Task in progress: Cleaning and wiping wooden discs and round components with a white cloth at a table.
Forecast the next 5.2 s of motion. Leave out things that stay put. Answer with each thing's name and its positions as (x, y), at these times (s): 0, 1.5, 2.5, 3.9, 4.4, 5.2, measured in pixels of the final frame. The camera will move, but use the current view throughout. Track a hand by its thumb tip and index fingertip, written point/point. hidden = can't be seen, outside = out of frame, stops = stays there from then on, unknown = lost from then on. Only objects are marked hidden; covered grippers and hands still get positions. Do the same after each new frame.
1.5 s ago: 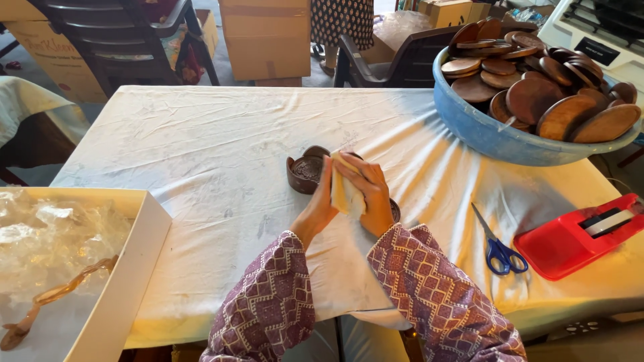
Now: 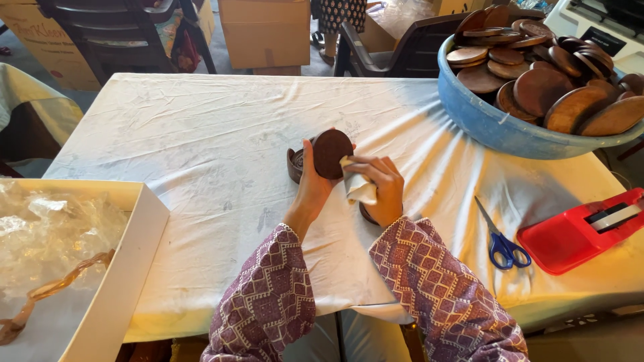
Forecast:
carved dark wooden coaster: (332, 154) (333, 155) (344, 159) (333, 156) (334, 157) (325, 155)
white wiping cloth: (357, 184) (342, 197) (342, 193) (342, 191) (341, 198) (350, 182)
left hand: (304, 142)/(339, 132) (306, 144)/(343, 144) (318, 150)/(347, 149) (306, 144)/(342, 145) (309, 148)/(342, 149) (299, 144)/(330, 138)
right hand: (338, 194)/(346, 166) (333, 200)/(329, 170) (330, 198)/(333, 161) (331, 197)/(329, 164) (333, 200)/(328, 170) (337, 188)/(338, 157)

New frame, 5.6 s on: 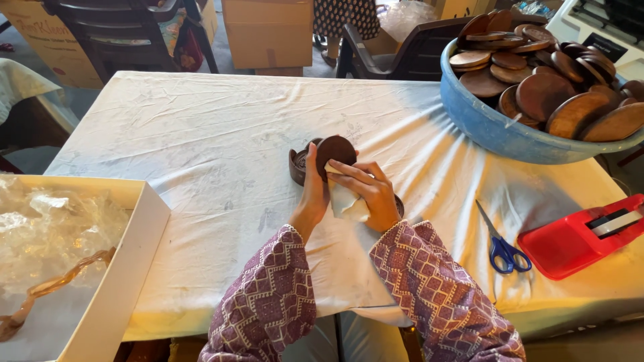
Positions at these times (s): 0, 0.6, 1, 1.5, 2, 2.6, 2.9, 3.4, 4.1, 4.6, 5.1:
white wiping cloth: (346, 197) (347, 197) (346, 196) (354, 186) (352, 187) (353, 188) (346, 197) (347, 195) (338, 198) (344, 192) (368, 166)
left hand: (310, 146)/(345, 148) (310, 147)/(345, 148) (320, 151)/(347, 155) (324, 153)/(352, 153) (313, 147)/(343, 147) (310, 149)/(342, 147) (315, 150)/(345, 151) (320, 151)/(348, 155) (310, 147)/(343, 151) (316, 149)/(344, 149) (326, 154)/(337, 138)
right hand: (335, 201)/(331, 170) (337, 198)/(333, 167) (334, 198)/(334, 163) (342, 188)/(346, 154) (337, 192)/(343, 159) (337, 194)/(342, 161) (336, 198)/(334, 170) (337, 196)/(334, 168) (327, 202)/(326, 168) (331, 198)/(331, 160) (365, 160)/(357, 150)

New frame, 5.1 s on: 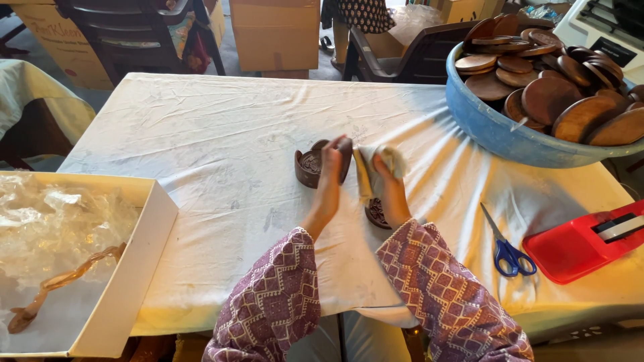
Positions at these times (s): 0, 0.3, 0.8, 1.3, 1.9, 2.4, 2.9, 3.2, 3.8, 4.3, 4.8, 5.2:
carved dark wooden coaster: (343, 159) (365, 173) (361, 181) (344, 165) (370, 169) (356, 169) (356, 170) (340, 158) (367, 175) (353, 172) (345, 157) (361, 183)
white wiping cloth: (376, 168) (387, 161) (391, 167) (351, 172) (387, 156) (391, 164) (371, 172) (351, 176) (385, 161) (393, 166) (340, 187) (375, 166)
left hand: (335, 155)/(346, 140) (380, 193)/(365, 147) (369, 180)/(363, 169) (316, 146)/(354, 150) (382, 197)/(373, 151) (363, 169)/(351, 139) (344, 158)/(359, 157) (313, 146)/(341, 137) (385, 193)/(364, 144) (360, 166)/(345, 146) (305, 145)/(346, 156) (344, 162)/(373, 159)
right hand: (374, 162)/(366, 152) (379, 156)/(363, 154) (372, 164)/(373, 151) (343, 188)/(335, 161) (391, 155)/(372, 148) (376, 161)/(374, 155) (363, 170)/(363, 148) (343, 188)/(337, 160) (385, 155)/(361, 150) (380, 160)/(375, 153) (334, 207)/(321, 174) (364, 168)/(371, 144)

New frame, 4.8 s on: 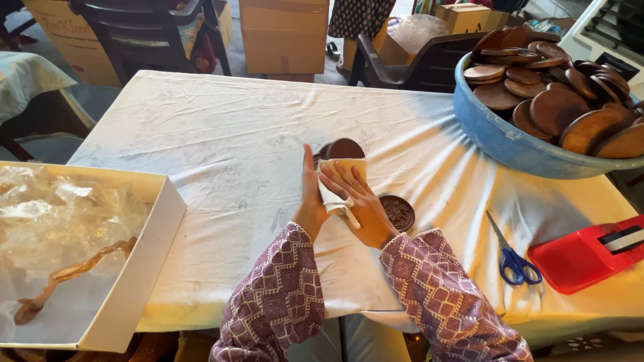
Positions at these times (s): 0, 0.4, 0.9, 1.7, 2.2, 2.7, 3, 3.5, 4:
carved dark wooden coaster: (345, 157) (361, 183) (369, 168) (361, 162) (327, 154) (319, 162) (320, 168) stops
white wiping cloth: (340, 187) (375, 166) (382, 189) (400, 170) (414, 168) (418, 168) (420, 168) (402, 183) (384, 194)
left hand: (306, 145)/(347, 156) (344, 162)/(373, 159) (375, 199)/(381, 166) (369, 187)/(341, 140) (341, 171)/(305, 139) (332, 174)/(299, 140) (328, 168)/(299, 139) (322, 164)/(310, 144) (320, 160)/(314, 144)
right hand: (334, 206)/(321, 173) (365, 168)/(372, 144) (394, 154)/(370, 157) (392, 158)/(390, 156) (414, 152)/(414, 149) (417, 152)/(419, 149) (419, 154)/(420, 150) (378, 195)/(396, 169) (370, 226)/(377, 180)

